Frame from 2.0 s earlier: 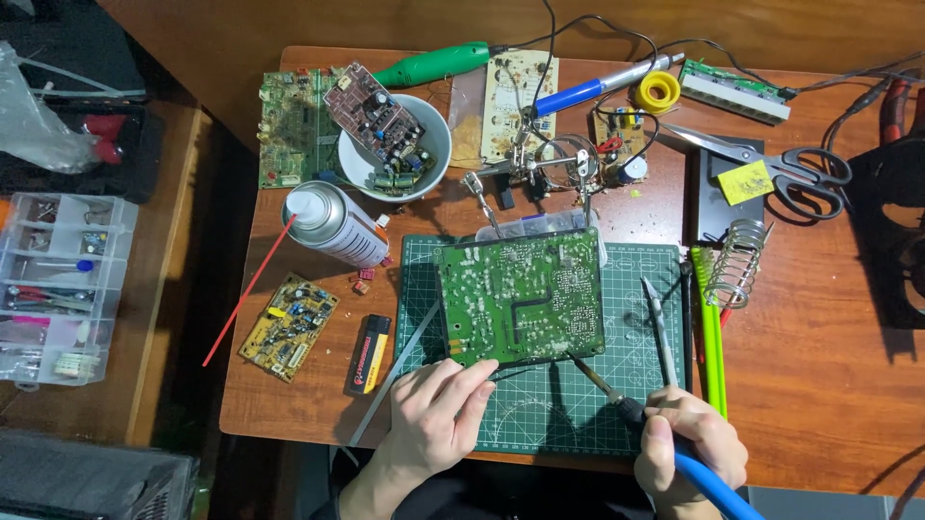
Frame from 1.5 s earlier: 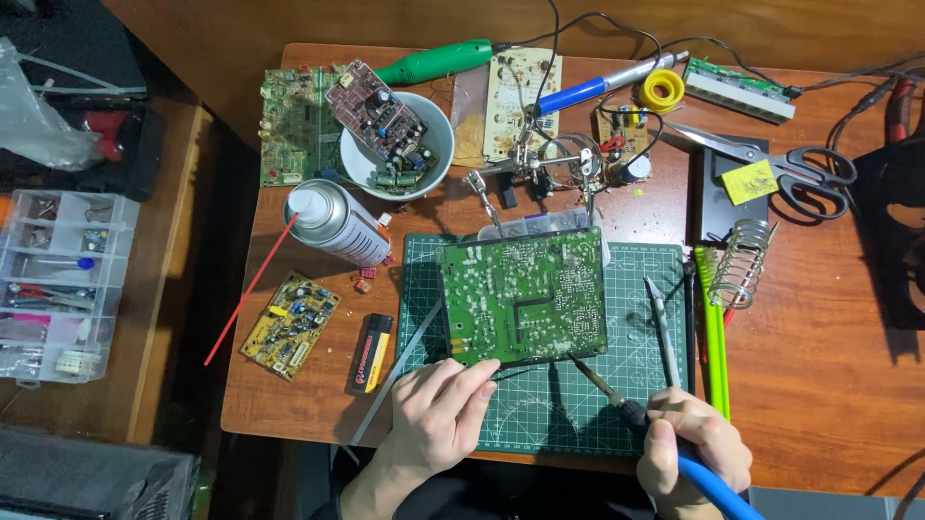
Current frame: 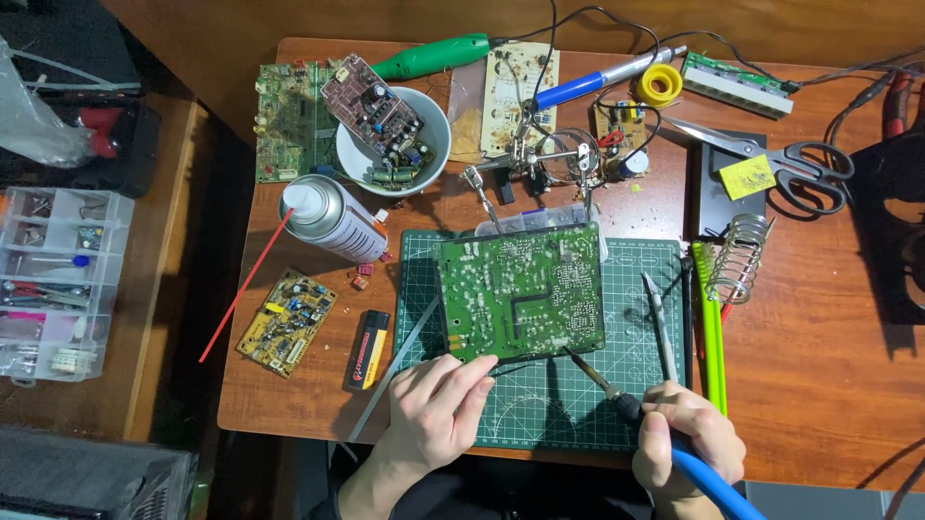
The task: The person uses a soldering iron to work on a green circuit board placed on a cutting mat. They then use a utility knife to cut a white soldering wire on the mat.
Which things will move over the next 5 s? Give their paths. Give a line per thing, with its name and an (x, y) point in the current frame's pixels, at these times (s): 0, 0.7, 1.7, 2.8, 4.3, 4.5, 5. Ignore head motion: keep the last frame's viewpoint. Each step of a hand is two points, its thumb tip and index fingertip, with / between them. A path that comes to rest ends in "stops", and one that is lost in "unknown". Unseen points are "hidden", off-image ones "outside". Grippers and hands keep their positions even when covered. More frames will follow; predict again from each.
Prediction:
blue-handled soldering iron with black collar: (661, 439) (663, 440) (651, 441) (652, 440) (708, 454) (722, 442) (705, 433)
left hand: (488, 380)/(493, 360) (488, 380)/(493, 360) (486, 379)/(492, 360) (486, 380)/(492, 360) (491, 378)/(496, 361) (503, 379)/(507, 367) (506, 381)/(502, 369)
right hand: (660, 410)/(655, 423) (661, 414)/(658, 424) (640, 418)/(636, 421) (642, 419)/(638, 423) (710, 429)/(699, 428) (715, 414)/(708, 409) (688, 397)/(683, 397)

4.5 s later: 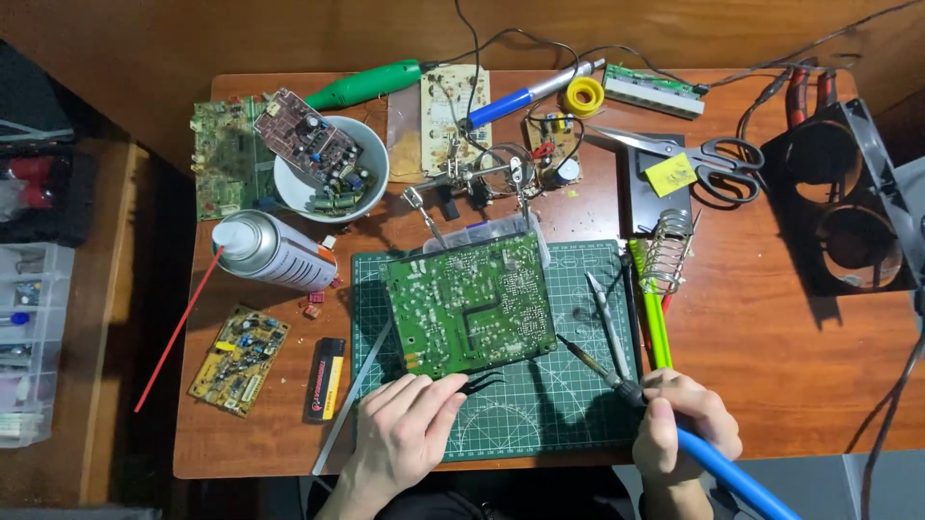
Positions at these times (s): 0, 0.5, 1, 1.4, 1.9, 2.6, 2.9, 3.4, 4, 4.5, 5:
blue-handled soldering iron with black collar: (671, 428) (654, 420) (633, 385) (683, 428) (680, 363) (677, 320) stops
black curved tweezers: (471, 386) (469, 384) (425, 369) (433, 364) (437, 358) (437, 364) (446, 362) (446, 404) hidden hidden hidden
translucent white stick: (353, 396) (353, 396) (353, 396) (353, 396) (353, 396) (353, 396) (353, 396) (353, 396) (354, 385) (366, 359) (367, 377)
left hand: (459, 393)/(464, 380) (463, 394)/(459, 383) (428, 386)/(421, 359) (432, 386)/(425, 352) (429, 384)/(429, 351) (430, 387)/(433, 354) (440, 388)/(440, 361) (434, 438)/(445, 425) (362, 436)/(369, 443) (363, 367)/(359, 356) (357, 398)/(349, 401)
right hand: (662, 402)/(657, 398) (636, 388)/(633, 389) (605, 367)/(615, 350) (670, 409)/(679, 390) (651, 339)/(682, 324) (640, 323)/(695, 310) (609, 360)/(633, 366) (567, 367)/(582, 346) (578, 359)/(587, 333) (583, 353)/(591, 332) (588, 352)/(591, 332)

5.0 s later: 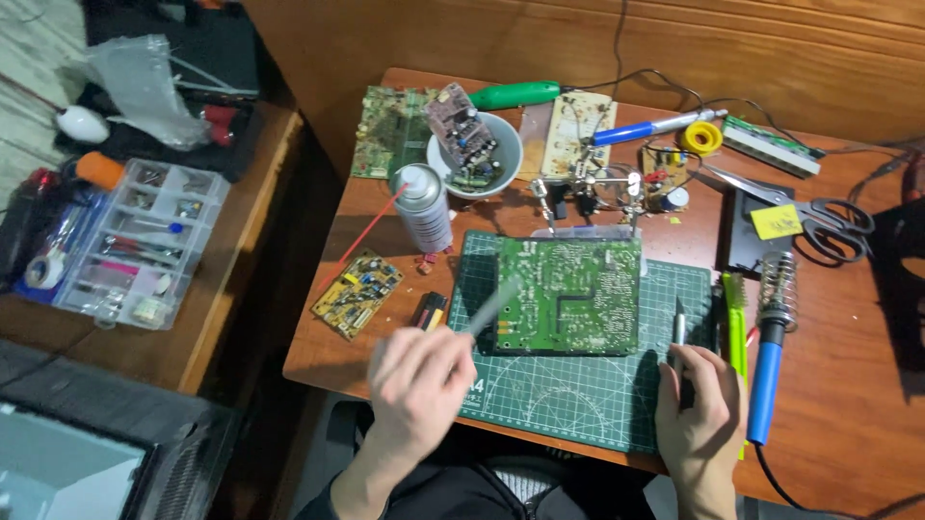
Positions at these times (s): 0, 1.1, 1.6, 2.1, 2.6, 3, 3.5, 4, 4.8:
silver craft knife: (679, 350) (656, 386) (635, 457) (614, 454) (608, 452) (610, 456) (610, 455) (606, 448) (621, 456)
translucent white stick: (465, 334) (498, 401) (495, 400) (495, 404) (492, 405) (494, 406) (496, 401) stops
left hand: (468, 339)/(463, 338) (566, 380)/(559, 381) (560, 378)/(575, 372) (562, 378)/(568, 381) (569, 389)/(571, 376) (569, 392)/(569, 377) (572, 391)/(571, 381) stops
right hand: (670, 365)/(676, 347) (666, 390)/(637, 369) (626, 456)/(603, 410) (600, 427)/(597, 419) (599, 426)/(607, 439) (602, 428)/(609, 444) (601, 422)/(611, 443) (601, 416)/(605, 437) (614, 428)/(620, 445)

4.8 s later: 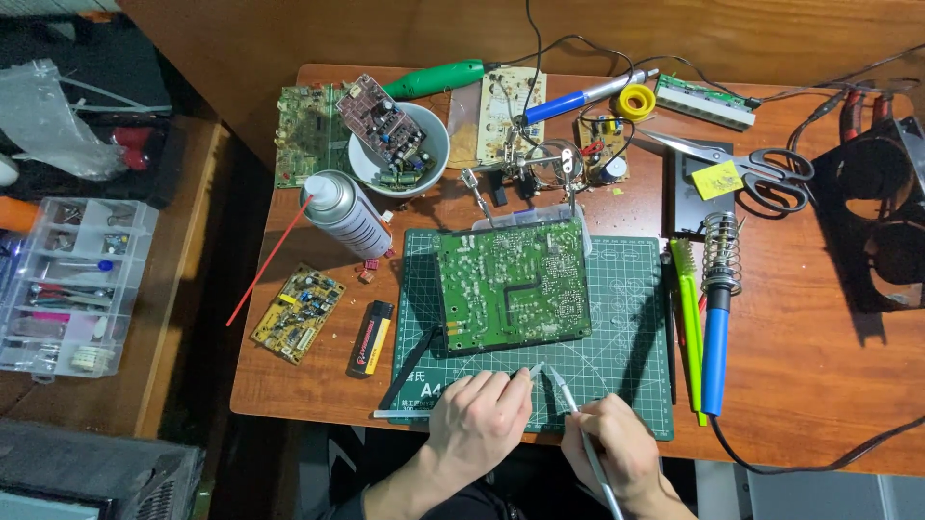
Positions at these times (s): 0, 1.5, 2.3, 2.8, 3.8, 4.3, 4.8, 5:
silver craft knife: (585, 441) (591, 444) (589, 442) (629, 434) (578, 444) (568, 442) stops
left hand: (527, 380)/(524, 378) (529, 370)/(530, 366) (518, 374)/(520, 364) (526, 373)/(539, 365) (525, 373)/(534, 369) stops
right hand: (572, 415)/(578, 433) (572, 420)/(583, 432) (571, 416)/(582, 432) (614, 409)/(624, 415) (564, 422)/(572, 430) (554, 414)/(561, 425) stops

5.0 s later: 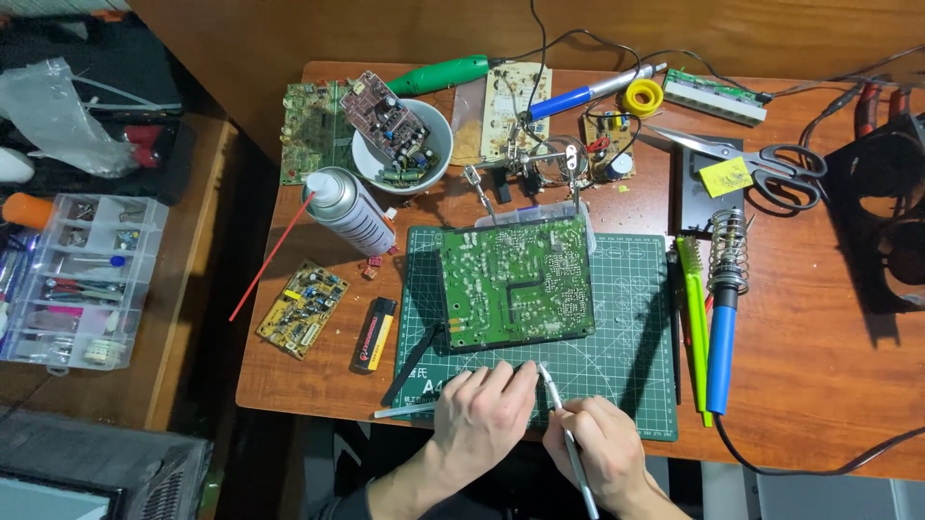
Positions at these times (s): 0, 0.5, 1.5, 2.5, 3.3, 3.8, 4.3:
silver craft knife: (568, 438) (574, 443) (574, 438) (575, 435) (601, 431) (613, 429) (599, 427)
right hand: (555, 414)/(564, 425) (560, 415)/(567, 424) (561, 408)/(568, 426) (560, 406)/(567, 418) (572, 415)/(584, 413) (592, 401)/(599, 401) (574, 408)/(586, 406)

